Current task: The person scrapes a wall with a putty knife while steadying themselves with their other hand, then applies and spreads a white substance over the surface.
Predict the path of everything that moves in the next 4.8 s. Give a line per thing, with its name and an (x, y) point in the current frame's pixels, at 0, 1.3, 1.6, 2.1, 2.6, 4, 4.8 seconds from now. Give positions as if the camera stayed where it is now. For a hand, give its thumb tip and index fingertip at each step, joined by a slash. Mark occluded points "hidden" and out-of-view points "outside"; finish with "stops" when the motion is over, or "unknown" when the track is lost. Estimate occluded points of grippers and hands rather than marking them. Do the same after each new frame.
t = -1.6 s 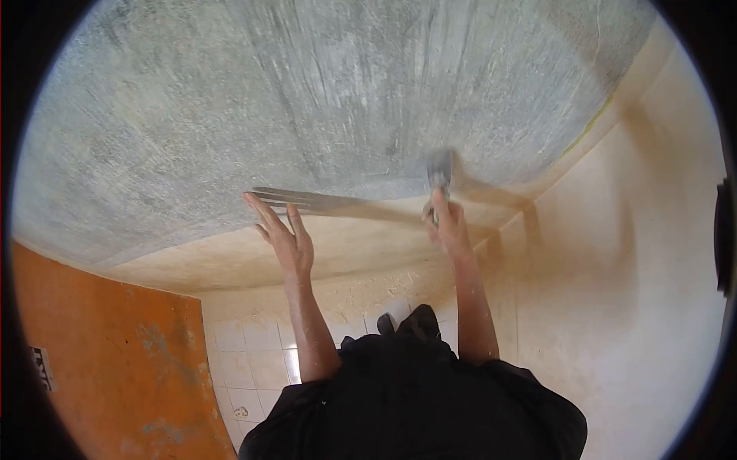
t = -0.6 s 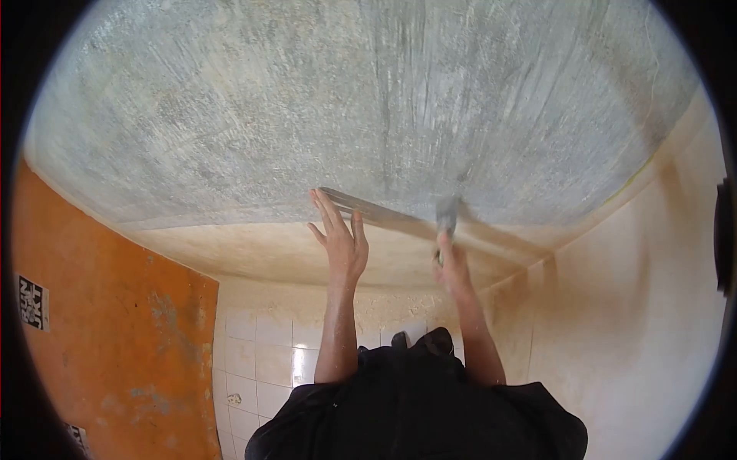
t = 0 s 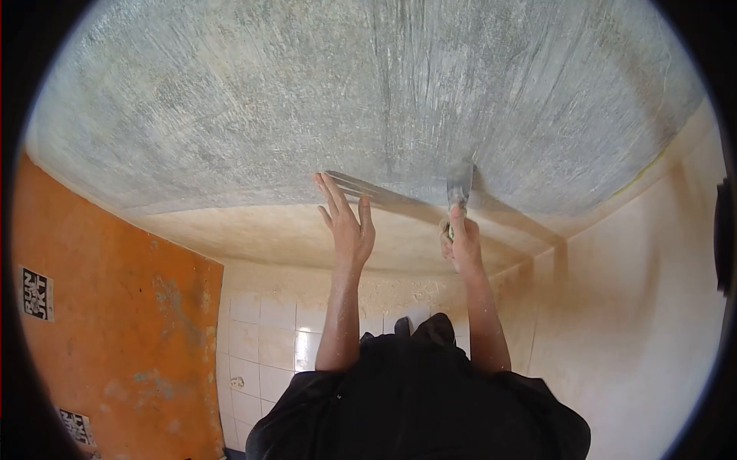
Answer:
putty knife with green handle: (457, 200) (348, 227) (309, 235) (286, 219) (293, 221) (299, 225) (315, 218)
right hand: (452, 213)/(440, 240) (345, 222)/(348, 252) (343, 231)/(353, 242) (413, 156)/(469, 135) unknown

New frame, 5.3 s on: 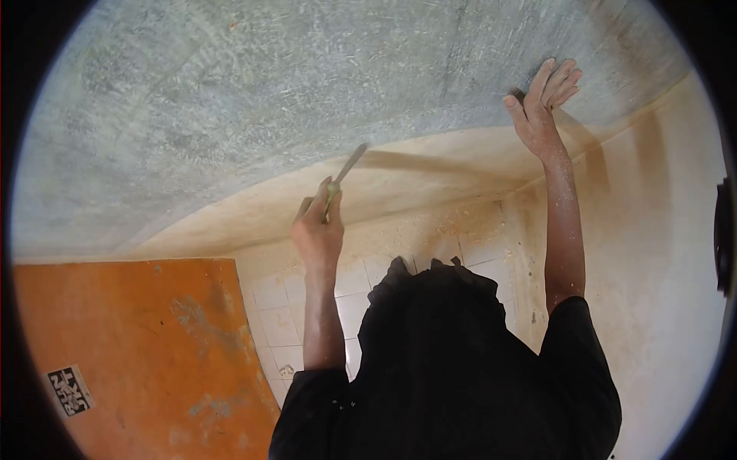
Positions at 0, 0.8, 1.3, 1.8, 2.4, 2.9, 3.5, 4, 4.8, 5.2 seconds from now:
putty knife with green handle: (340, 181) (340, 181) (365, 172) (396, 163) (428, 158) (421, 160) (419, 164) (406, 174) (398, 170) (419, 164)
left hand: (341, 190)/(332, 175) (341, 195)/(330, 180) (365, 185)/(359, 167) (390, 176)/(385, 159) (423, 173)/(415, 156) (417, 176)/(410, 159) (419, 181)/(411, 166) (406, 187)/(393, 175) (397, 174)/(407, 196) (411, 172)/(412, 197)

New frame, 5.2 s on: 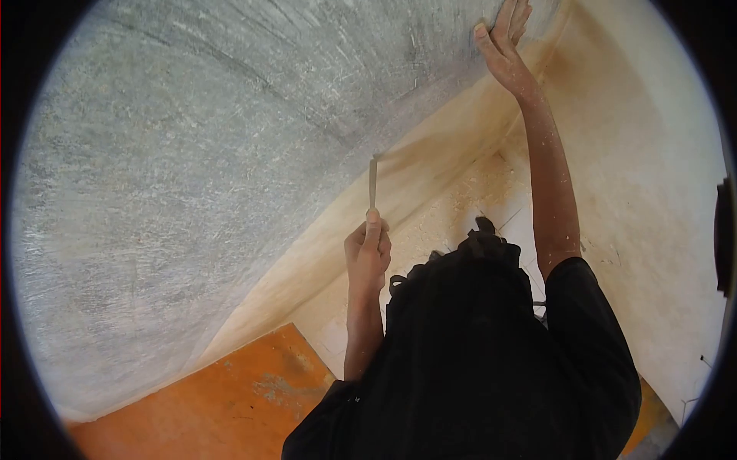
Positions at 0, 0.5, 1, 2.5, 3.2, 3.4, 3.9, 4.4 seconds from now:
putty knife with green handle: (373, 202) (377, 199) (378, 197) (405, 170) (398, 176) (396, 181) stops
left hand: (368, 216)/(384, 234) (379, 210)/(395, 229) (381, 199)/(395, 218) (406, 175)/(420, 200) (398, 182)/(410, 202) (398, 182)/(412, 201) (395, 189)/(410, 209) (392, 191)/(409, 210)

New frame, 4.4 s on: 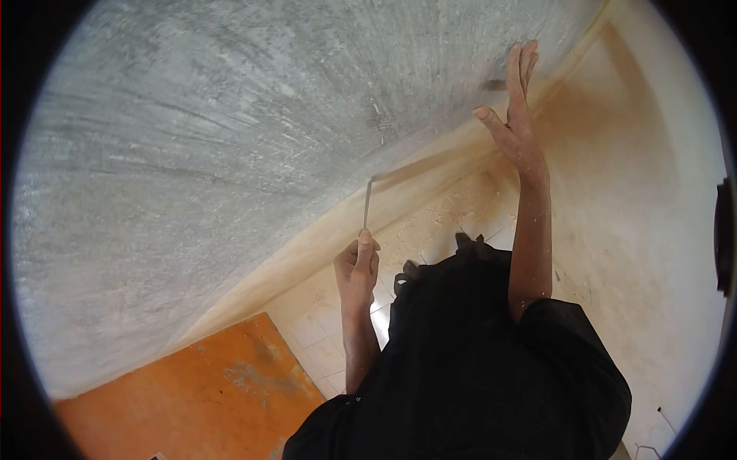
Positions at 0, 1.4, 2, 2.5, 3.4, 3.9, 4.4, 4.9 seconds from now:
putty knife with green handle: (366, 224) (369, 212) (372, 214) (376, 209) (398, 203) (424, 178) stops
left hand: (362, 231)/(377, 248) (364, 219)/(378, 237) (369, 221)/(383, 237) (376, 209)/(389, 225) (395, 212)/(416, 203) (414, 193)/(447, 188) (411, 196)/(449, 192) (409, 195)/(446, 194)

